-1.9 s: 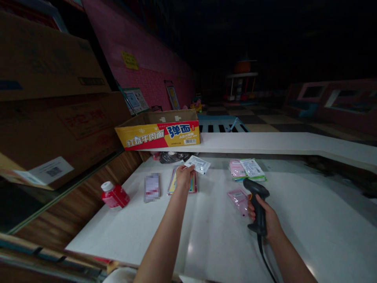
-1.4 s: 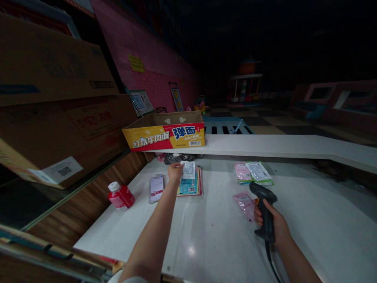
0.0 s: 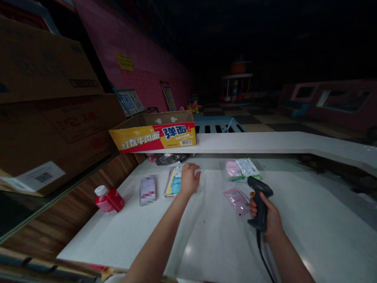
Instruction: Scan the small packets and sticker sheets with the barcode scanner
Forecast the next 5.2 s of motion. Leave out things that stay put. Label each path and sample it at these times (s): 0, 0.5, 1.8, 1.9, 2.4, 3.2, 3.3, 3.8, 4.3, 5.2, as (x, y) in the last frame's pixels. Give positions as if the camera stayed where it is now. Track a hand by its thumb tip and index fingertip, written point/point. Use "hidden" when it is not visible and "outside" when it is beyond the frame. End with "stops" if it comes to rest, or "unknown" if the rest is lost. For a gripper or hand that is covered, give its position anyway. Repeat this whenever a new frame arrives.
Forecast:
black barcode scanner: (260, 200) (267, 201) (248, 208) (248, 208) (252, 204) (252, 205) (252, 204) (254, 203) (265, 199) (266, 198)
small pink packet: (237, 200) (239, 199) (211, 178) (211, 178) (215, 180) (180, 181) (180, 182) (185, 178) (181, 181) (181, 181)
small white packet: (247, 167) (247, 167) (247, 167) (247, 167) (247, 167) (247, 167) (247, 167) (247, 167) (247, 167) (235, 161)
left hand: (199, 172)/(200, 168) (242, 206)/(229, 192) (208, 180)/(204, 182) (208, 180)/(204, 182) (212, 181)/(208, 184) (173, 180)/(172, 179) (173, 181)/(172, 180) (186, 177)/(187, 173) (235, 178)/(235, 177) (233, 170)/(229, 170)
right hand: (258, 193)/(253, 196) (266, 191)/(260, 194) (239, 205)/(241, 207) (239, 205)/(241, 207) (245, 197)/(243, 201) (246, 198)/(243, 201) (246, 198)/(243, 201) (248, 195)/(246, 199) (261, 190)/(258, 194) (262, 189)/(259, 193)

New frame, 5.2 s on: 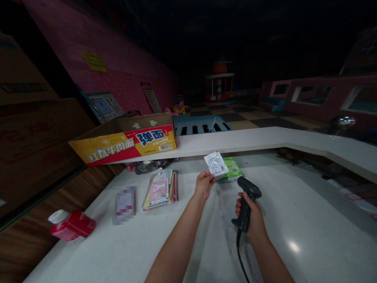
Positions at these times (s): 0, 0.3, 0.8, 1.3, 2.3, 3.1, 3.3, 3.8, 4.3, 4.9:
black barcode scanner: (246, 200) (235, 205) (228, 212) (226, 217) (234, 207) (234, 208) (234, 208) (242, 203) (245, 201) (246, 201)
small white packet: (216, 164) (196, 175) (199, 185) (195, 183) (185, 178) (162, 180) stops
left hand: (215, 173)/(211, 173) (192, 182)/(191, 183) (189, 184)/(191, 186) unknown
right hand: (242, 192)/(240, 195) (228, 200)/(227, 202) (220, 214)/(221, 212) (218, 218)/(221, 218) (227, 202)/(227, 205) (227, 201)/(227, 204) (227, 200)/(227, 203) (237, 194)/(237, 198) (240, 192)/(240, 196) (241, 191)/(240, 196)

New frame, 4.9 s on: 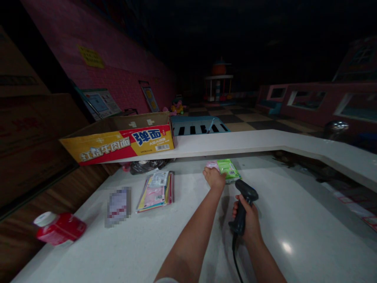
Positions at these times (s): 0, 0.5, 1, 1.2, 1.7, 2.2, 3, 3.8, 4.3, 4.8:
black barcode scanner: (243, 204) (244, 203) (244, 203) (245, 203) (244, 204) (236, 206) (226, 215) (231, 211) stops
small green packet: (226, 167) (226, 167) (226, 167) (226, 167) (227, 168) (195, 178) (192, 179) (195, 182) (156, 191) (157, 193)
left hand: (224, 173)/(218, 173) (225, 175)/(219, 174) (227, 178)/(223, 167) (226, 177)/(225, 170) (222, 167)/(225, 165) (193, 183)/(187, 183) (190, 186)/(189, 187) (188, 189)/(189, 191) (144, 199)/(146, 198) (144, 200)/(143, 198)
right hand: (239, 194)/(238, 199) (239, 194)/(238, 199) (240, 194)/(239, 198) (240, 193)/(239, 198) (239, 194)/(239, 199) (230, 199)/(229, 201) (217, 215)/(219, 215) (223, 205)/(224, 207) stops

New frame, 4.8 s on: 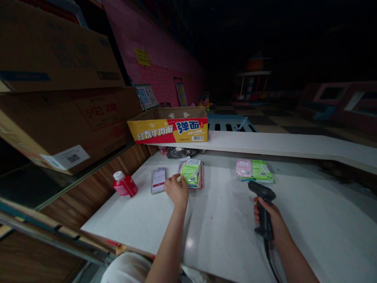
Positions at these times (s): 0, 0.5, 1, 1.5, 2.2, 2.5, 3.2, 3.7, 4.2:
black barcode scanner: (263, 205) (270, 202) (269, 200) (268, 200) (257, 204) (258, 204) (262, 202) stops
small pink packet: (244, 167) (244, 167) (244, 167) (247, 165) (223, 170) (223, 171) (218, 171) (216, 171) (211, 171)
left hand: (181, 177)/(180, 175) (230, 173)/(231, 169) (243, 171)/(234, 166) (244, 168)/(239, 167) (220, 174)/(219, 177) (219, 175)/(219, 178) (216, 172)/(214, 174) (224, 182)/(224, 177) (224, 181)/(218, 174)
right hand: (257, 197)/(255, 201) (265, 192)/(261, 197) (265, 190)/(261, 195) (264, 190)/(260, 195) (250, 199)/(249, 202) (250, 199)/(250, 203) (257, 195)/(253, 198) stops

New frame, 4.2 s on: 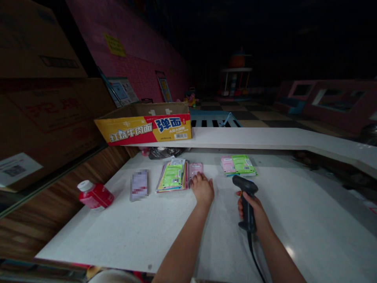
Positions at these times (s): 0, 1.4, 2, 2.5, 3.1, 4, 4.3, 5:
black barcode scanner: (246, 199) (276, 187) (276, 186) (275, 186) (255, 195) (260, 194) stops
small green packet: (242, 164) (242, 164) (242, 160) (228, 158) (218, 168) (210, 168) (196, 167) (196, 169)
left hand: (210, 180)/(203, 174) (242, 169)/(232, 161) (238, 164)/(235, 165) (223, 163)/(221, 167) (216, 173)/(212, 174) (207, 171)/(204, 172) (193, 172)/(193, 168) (205, 179)/(210, 178)
right hand: (242, 192)/(238, 194) (273, 180)/(266, 180) (275, 180)/(268, 180) (272, 182)/(265, 180) (249, 195)/(246, 194) (253, 189)/(251, 191) stops

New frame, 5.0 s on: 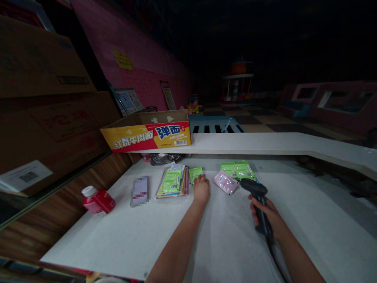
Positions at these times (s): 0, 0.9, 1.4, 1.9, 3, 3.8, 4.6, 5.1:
black barcode scanner: (257, 201) (261, 199) (256, 201) (255, 204) (258, 201) (257, 201) (265, 198) (264, 197)
small pink packet: (226, 182) (226, 180) (218, 176) (216, 175) hidden (196, 172) stops
left hand: (205, 185)/(210, 184) (228, 187)/(218, 177) (218, 179)/(209, 175) (216, 178)/(211, 178) unknown
right hand: (250, 197)/(250, 198) (253, 193)/(253, 195) (249, 199)/(248, 196) (247, 204)/(248, 204) (250, 198)/(250, 198) (250, 197)/(250, 198) (258, 192)/(257, 194) (258, 191)/(256, 193)

